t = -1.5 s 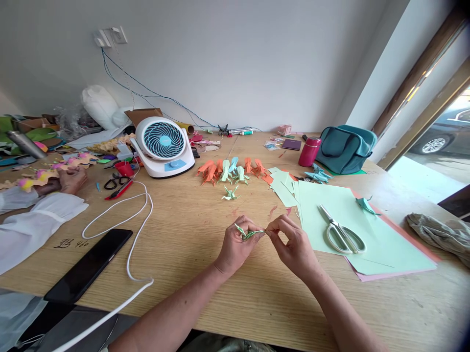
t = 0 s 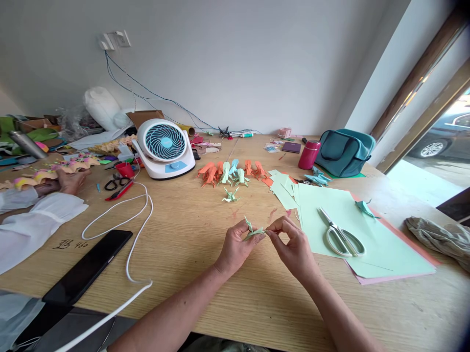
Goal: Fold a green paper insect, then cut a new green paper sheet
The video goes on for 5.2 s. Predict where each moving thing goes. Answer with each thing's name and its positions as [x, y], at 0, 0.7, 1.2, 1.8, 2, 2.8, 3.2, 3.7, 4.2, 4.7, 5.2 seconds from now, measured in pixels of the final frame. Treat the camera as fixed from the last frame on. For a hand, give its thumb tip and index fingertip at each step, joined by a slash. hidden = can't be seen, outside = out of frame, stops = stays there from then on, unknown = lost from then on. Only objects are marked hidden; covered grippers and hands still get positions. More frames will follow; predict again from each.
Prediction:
green paper insect: [253, 232] [256, 228] [263, 232] [263, 236] [262, 235] [260, 233] [260, 230] [261, 227] [259, 229] stops
left hand: [266, 234]/[261, 236] [260, 226]/[255, 228] [264, 230]/[260, 225] [264, 232]/[266, 223] [263, 232]/[264, 223] [258, 228]/[258, 221] [261, 228]/[256, 230] [263, 229]/[258, 230] [261, 227]/[254, 231] [259, 226]/[253, 233] [261, 228]/[260, 226]
right hand: [269, 230]/[269, 236] [268, 226]/[271, 216] [267, 226]/[266, 230] [268, 228]/[265, 231] [267, 229]/[263, 231] [264, 229]/[262, 227] [265, 227]/[265, 229] [263, 227]/[265, 229] [262, 229]/[263, 232] stops

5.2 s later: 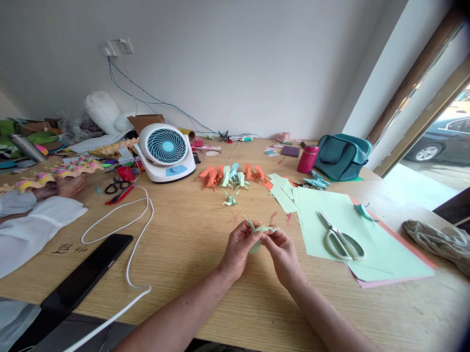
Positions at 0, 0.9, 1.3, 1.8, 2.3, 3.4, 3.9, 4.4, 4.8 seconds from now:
green paper insect: [258, 234] [250, 233] [251, 235] [251, 234] [252, 236] [251, 235] stops
left hand: [263, 232]/[262, 230] [266, 234]/[264, 235] [268, 238]/[265, 238] [268, 238]/[264, 239] [269, 242]/[264, 243] [267, 238]/[265, 241] [265, 234]/[261, 239] stops
right hand: [261, 234]/[263, 237] [267, 232]/[267, 238] [266, 236]/[268, 241] [266, 236]/[267, 244] [268, 239]/[271, 246] [267, 238]/[267, 243] [266, 237]/[268, 242] [266, 236]/[267, 241] [267, 234]/[266, 236]

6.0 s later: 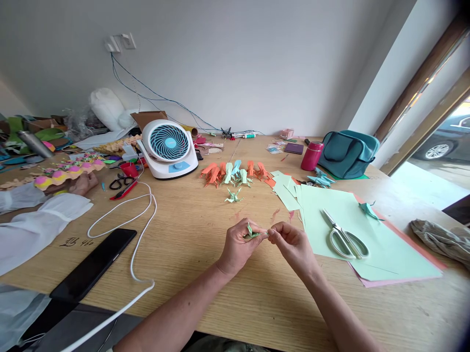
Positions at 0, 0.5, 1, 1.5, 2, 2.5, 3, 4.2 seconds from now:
green paper insect: [251, 234] [251, 234] [252, 234] [251, 232] [252, 232] [263, 228] stops
left hand: [269, 235]/[266, 236] [266, 233]/[268, 232] [265, 232]/[264, 235] [264, 230]/[262, 235] [268, 230]/[262, 235] [265, 230]/[267, 226] [265, 229]/[261, 230] [265, 229]/[260, 229]
right hand: [269, 228]/[271, 239] [268, 229]/[269, 238] [269, 228]/[271, 238] [267, 232]/[265, 232] [270, 229]/[270, 233] [277, 224]/[279, 230] [268, 227]/[270, 229] [268, 229]/[267, 231]

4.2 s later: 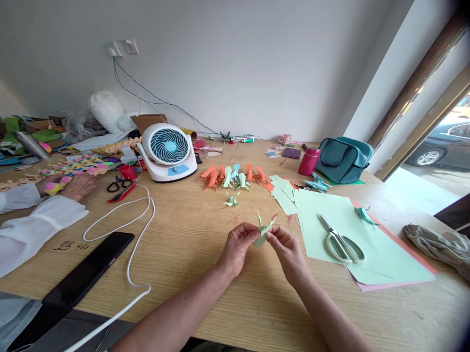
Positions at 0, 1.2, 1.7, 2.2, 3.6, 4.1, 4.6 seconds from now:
green paper insect: [262, 235] [263, 238] [265, 238] [263, 237] [256, 224] [252, 220] [252, 219]
left hand: [263, 233]/[259, 233] [264, 236]/[259, 236] [262, 236]/[259, 234] [261, 235]/[259, 233] [254, 225]/[250, 223] [250, 224]/[245, 221] [250, 224]/[244, 222]

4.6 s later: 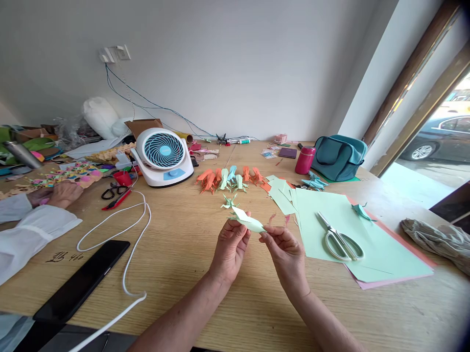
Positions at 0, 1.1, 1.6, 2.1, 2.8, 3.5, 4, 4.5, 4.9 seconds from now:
green paper insect: [249, 221] [247, 220] [250, 222] [254, 226] [256, 227] [260, 229] [269, 222] stops
green paper insect: [228, 203] [228, 203] [228, 203] [228, 203] [228, 203] [228, 203] [228, 203] [232, 199] [231, 193]
left hand: [247, 226]/[241, 224] [247, 227]/[241, 224] [249, 229]/[244, 227] [253, 232]/[249, 232] [257, 234]/[254, 233] [260, 235]/[256, 239] [246, 223]/[246, 226] [236, 196]/[228, 198] [236, 190]/[230, 189]
right hand: [262, 234]/[264, 230] [263, 233]/[262, 237] [260, 235]/[262, 241] [259, 238]/[259, 231] [258, 238]/[262, 230] [261, 240]/[260, 234] [267, 233]/[267, 227] [271, 233]/[268, 227] [272, 233]/[268, 228]

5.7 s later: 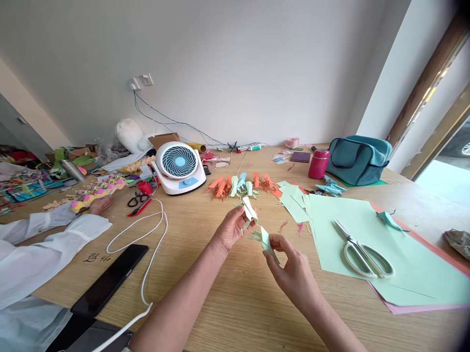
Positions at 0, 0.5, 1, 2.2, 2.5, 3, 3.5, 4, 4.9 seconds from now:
green paper insect: [265, 241] [266, 243] [268, 243] [272, 240] [274, 240] [277, 240] [280, 243] [279, 248] [283, 244]
green paper insect: [249, 210] [254, 217] [260, 221] [257, 222] [260, 222] [266, 229] stops
left hand: [244, 207]/[248, 209] [252, 216]/[255, 216] [261, 228]/[264, 222] [255, 228]/[259, 220] [261, 231]/[262, 222] [268, 239]/[270, 227] [265, 235]/[266, 226] [263, 235]/[266, 229] [265, 230]/[265, 225]
right hand: [269, 252]/[266, 244] [269, 253]/[265, 246] [270, 251]/[267, 244] [274, 248]/[267, 236] [275, 247]/[270, 234] [279, 246]/[272, 233] [280, 241]/[274, 235] [279, 240]/[272, 240] [274, 245]/[277, 236]

